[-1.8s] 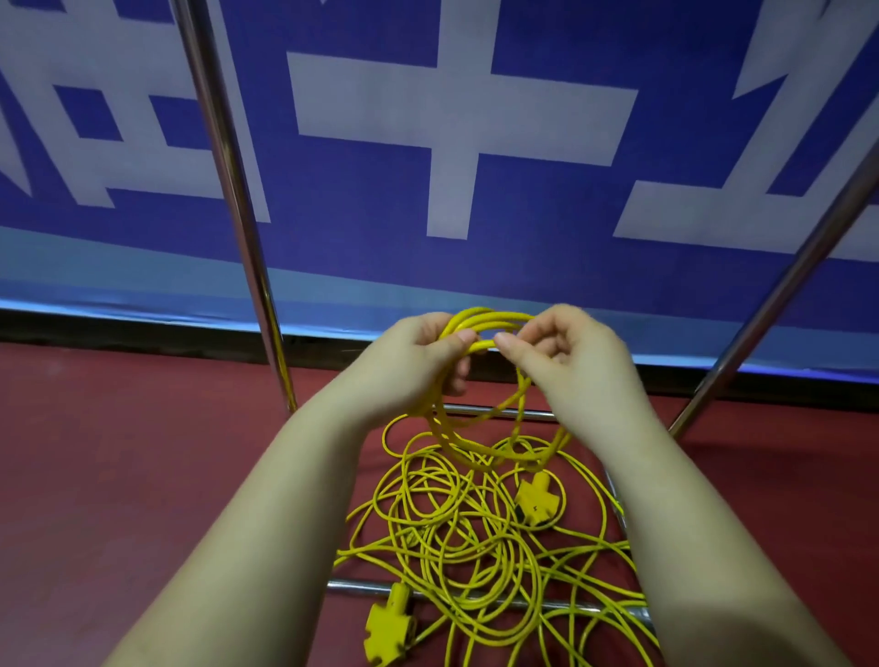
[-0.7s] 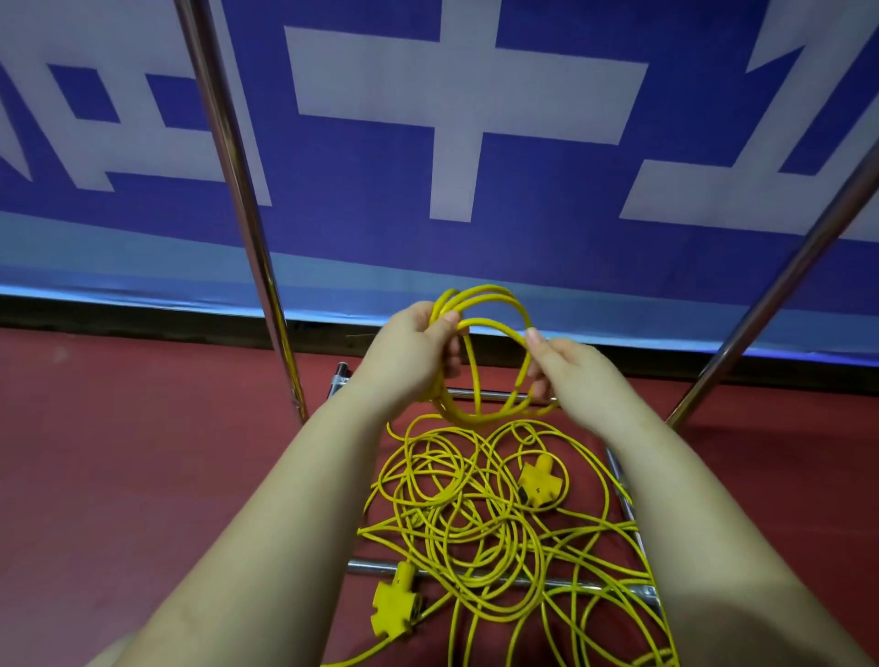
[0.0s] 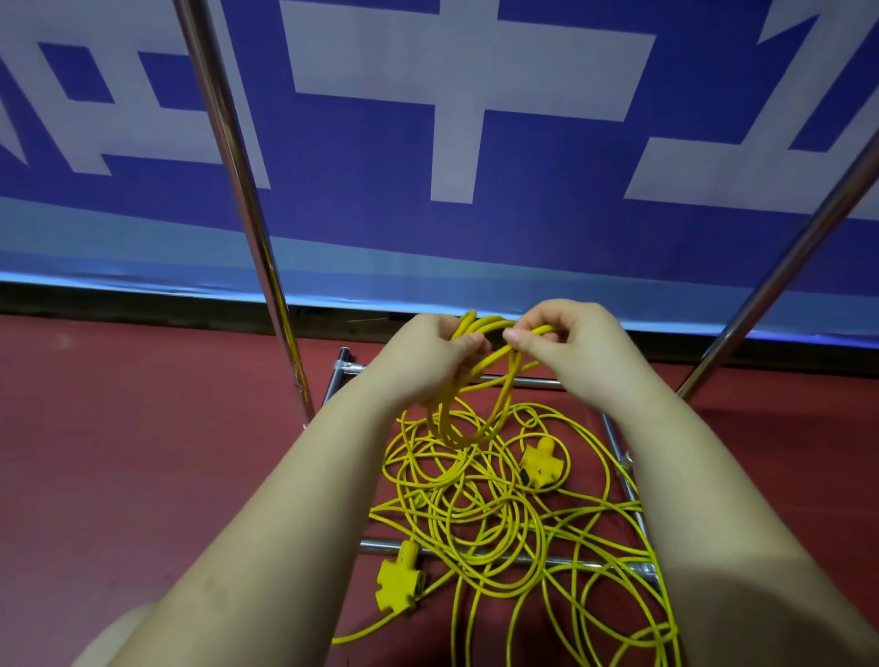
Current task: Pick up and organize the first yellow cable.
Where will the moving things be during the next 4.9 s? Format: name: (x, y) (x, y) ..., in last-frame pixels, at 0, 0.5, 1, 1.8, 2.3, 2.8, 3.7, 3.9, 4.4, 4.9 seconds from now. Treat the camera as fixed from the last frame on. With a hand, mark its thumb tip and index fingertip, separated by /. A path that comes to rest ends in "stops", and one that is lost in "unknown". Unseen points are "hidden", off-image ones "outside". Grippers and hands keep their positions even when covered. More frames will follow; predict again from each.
yellow power cable: (474, 378) (480, 391) (429, 338) (499, 361) (453, 337) (395, 338) (485, 376) (466, 355) (456, 393) (482, 407)
left hand: (479, 331)/(489, 352) (473, 333)/(474, 356) (422, 296)/(416, 319) (493, 335)/(496, 351) (444, 303)/(453, 307) (400, 299)/(408, 304) (468, 335)/(471, 354) (437, 319)/(449, 331) (457, 351)/(469, 362) (490, 366)/(501, 378)
right hand: (501, 331)/(515, 343) (502, 364)/(524, 382) (512, 351)/(508, 364) (564, 300)/(549, 295) (454, 393)/(461, 387) (542, 325)/(545, 327) (510, 336)/(528, 359) (535, 324)/(535, 347) (509, 336)/(518, 341) (491, 358)/(519, 336)

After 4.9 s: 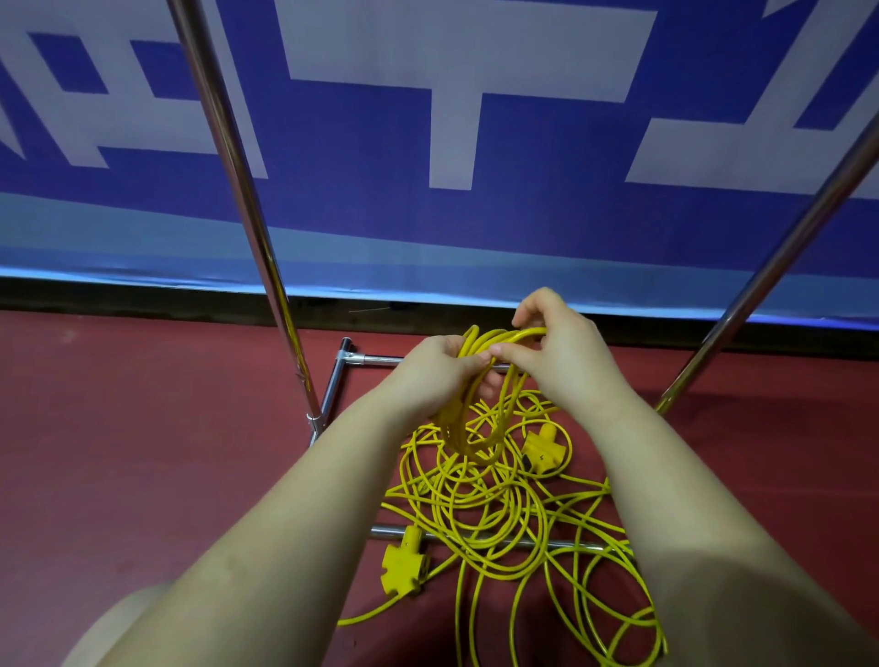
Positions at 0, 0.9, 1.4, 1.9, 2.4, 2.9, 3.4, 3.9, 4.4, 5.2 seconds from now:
yellow power cable: (481, 392) (420, 334) (479, 375) (447, 347) (408, 353) (416, 356) (474, 366) (452, 374) (468, 385) (469, 375)
left hand: (489, 352)/(500, 363) (411, 290)/(412, 314) (488, 344)/(501, 352) (443, 304)/(456, 313) (412, 310)/(423, 324) (427, 320)/(438, 329) (468, 327)/(469, 340) (457, 332)/(465, 345) (471, 339)/(474, 354) (468, 335)/(470, 349)
right hand: (489, 343)/(517, 321) (517, 369)/(518, 380) (551, 319)/(541, 315) (462, 392)/(471, 400) (545, 309)/(550, 319) (477, 374)/(488, 386) (501, 330)/(508, 360) (520, 314)/(523, 318) (479, 361)/(499, 358) (538, 314)/(537, 324)

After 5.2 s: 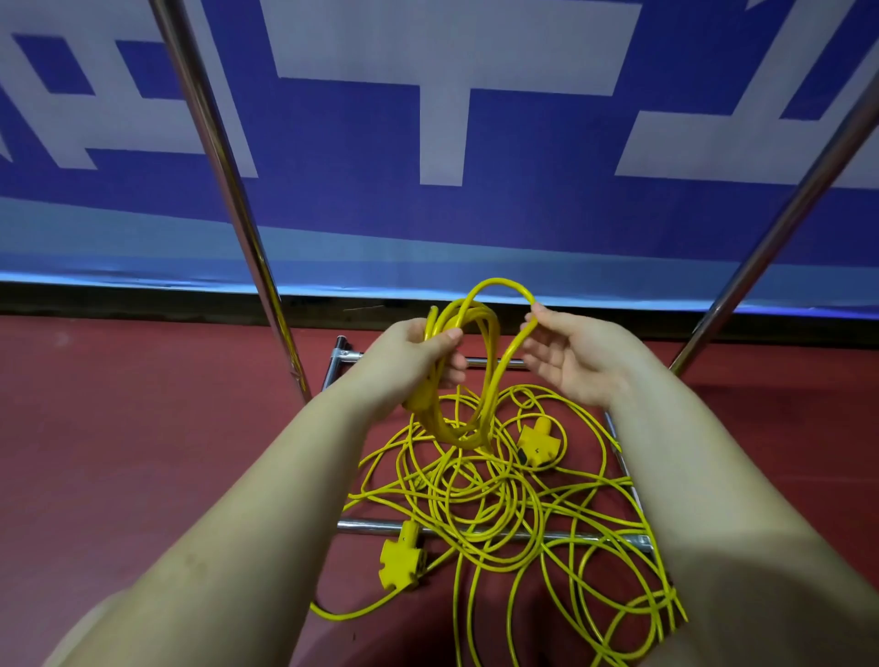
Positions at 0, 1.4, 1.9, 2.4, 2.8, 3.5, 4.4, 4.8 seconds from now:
yellow power cable: (459, 369) (385, 332) (386, 375) (416, 354) (427, 355) (431, 353) (381, 355) (462, 411)
left hand: (458, 329)/(459, 343) (373, 290)/(381, 292) (412, 344)/(411, 354) (398, 297)/(410, 303) (437, 318)/(447, 327) (421, 306)/(426, 321) (384, 310)/(390, 320) (476, 354)/(482, 369)
right hand: (526, 307)/(525, 317) (471, 377)/(477, 367) (519, 321)/(519, 321) (488, 426)/(485, 417) (467, 400)/(451, 374) (470, 397)/(491, 411) (488, 353)/(495, 368) (481, 345)/(506, 332)

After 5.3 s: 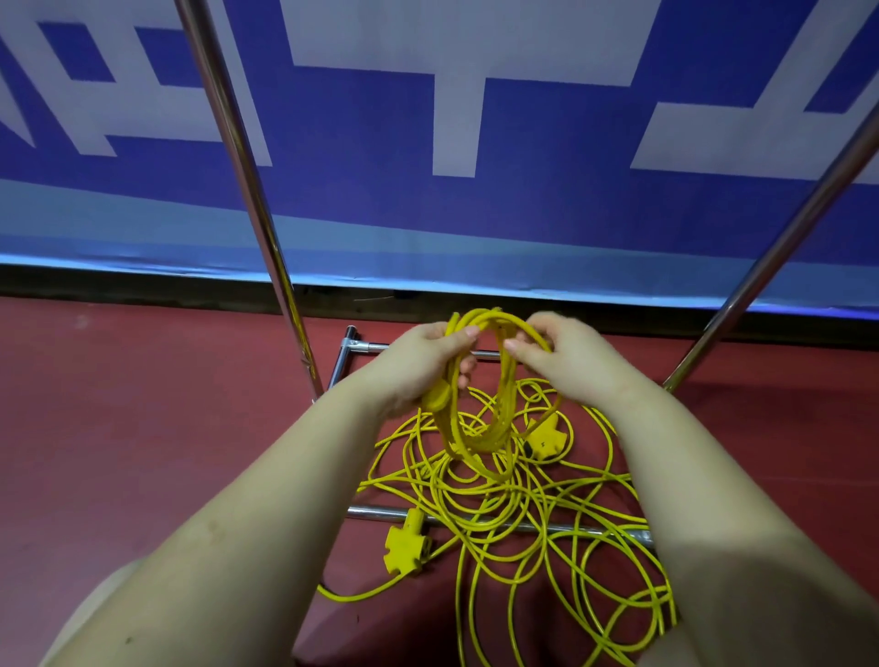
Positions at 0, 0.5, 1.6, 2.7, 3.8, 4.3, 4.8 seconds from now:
yellow power cable: (477, 388) (415, 344) (439, 356) (410, 348) (418, 356) (468, 398) (456, 374)
left hand: (478, 326)/(474, 345) (429, 298)/(428, 317) (436, 309)/(445, 311) (420, 300)/(428, 308) (426, 302)/(433, 315) (489, 339)/(488, 359) (468, 331)/(461, 334)
right hand: (500, 343)/(517, 351) (508, 341)/(505, 352) (465, 386)/(478, 387) (460, 398)/(464, 406) (504, 335)/(519, 354) (485, 339)/(507, 322) (502, 381)/(513, 393)

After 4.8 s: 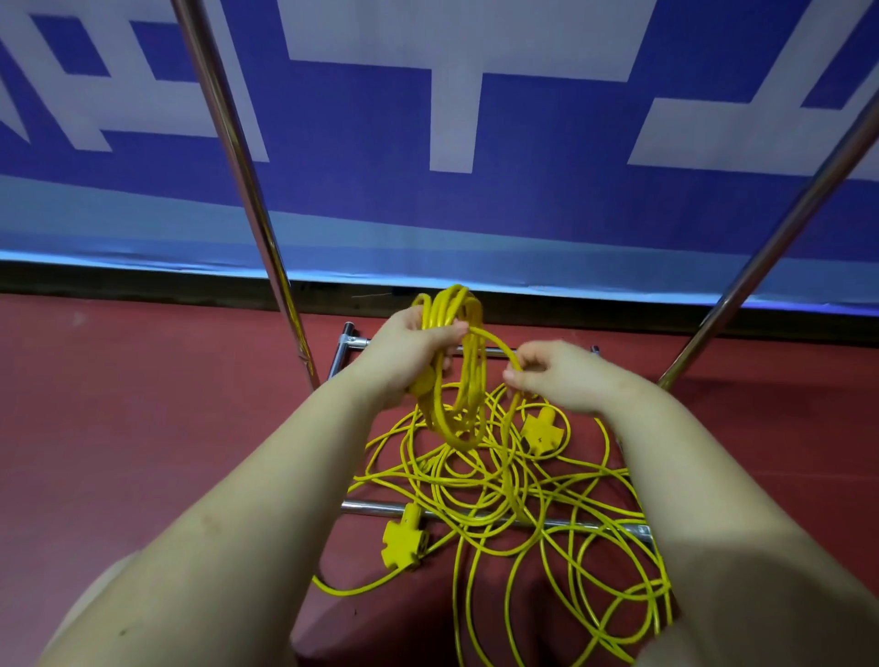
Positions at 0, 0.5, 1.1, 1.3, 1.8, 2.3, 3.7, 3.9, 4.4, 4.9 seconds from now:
yellow power cable: (452, 369) (415, 332) (427, 322) (441, 330) (412, 329) (465, 378) (374, 345) (401, 367) (411, 384) (430, 380)
left hand: (464, 325)/(457, 328) (420, 289)/(416, 301) (435, 292)/(430, 292) (445, 299)/(442, 301) (436, 300)/(429, 305) (483, 341)/(493, 343) (380, 296)/(383, 299) (428, 329)/(425, 332) (445, 367)/(434, 368) (446, 345)/(435, 344)
right hand: (498, 376)/(509, 387) (484, 359)/(490, 355) (481, 406)/(491, 411) (480, 342)/(494, 307) (486, 379)/(491, 383) (543, 293)/(535, 300) (503, 336)/(516, 326) (524, 306)/(532, 313) (485, 346)/(516, 353) (492, 420)/(511, 446)

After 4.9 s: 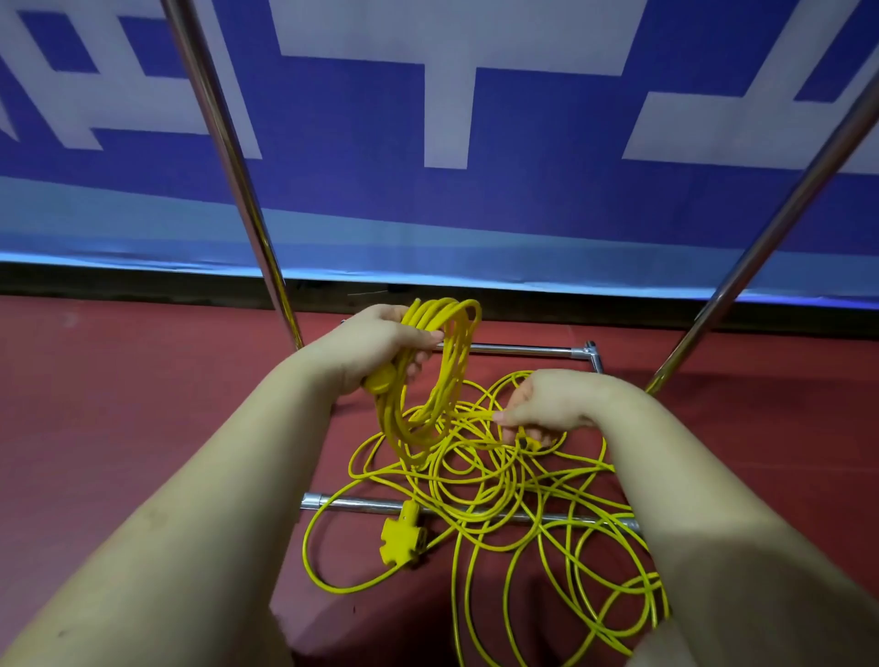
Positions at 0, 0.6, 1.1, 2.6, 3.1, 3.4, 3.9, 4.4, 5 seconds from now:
yellow power cable: (426, 377) (424, 368) (421, 358) (423, 355) (421, 369) (445, 383) (458, 393) (416, 349) (448, 378)
left hand: (441, 341)/(430, 341) (440, 327)/(435, 330) (446, 326)/(445, 332) (440, 315)/(438, 317) (444, 329)/(444, 333) (472, 347)/(471, 350) (485, 329)/(480, 358) (426, 290)/(421, 311) (482, 340)/(481, 354)
right hand: (489, 416)/(507, 442) (525, 358)/(512, 351) (472, 335)/(499, 320) (496, 314)/(504, 337) (487, 335)/(512, 340) (499, 320)/(497, 310) (511, 307)/(517, 299) (505, 387)/(524, 401) (545, 297)/(539, 302)

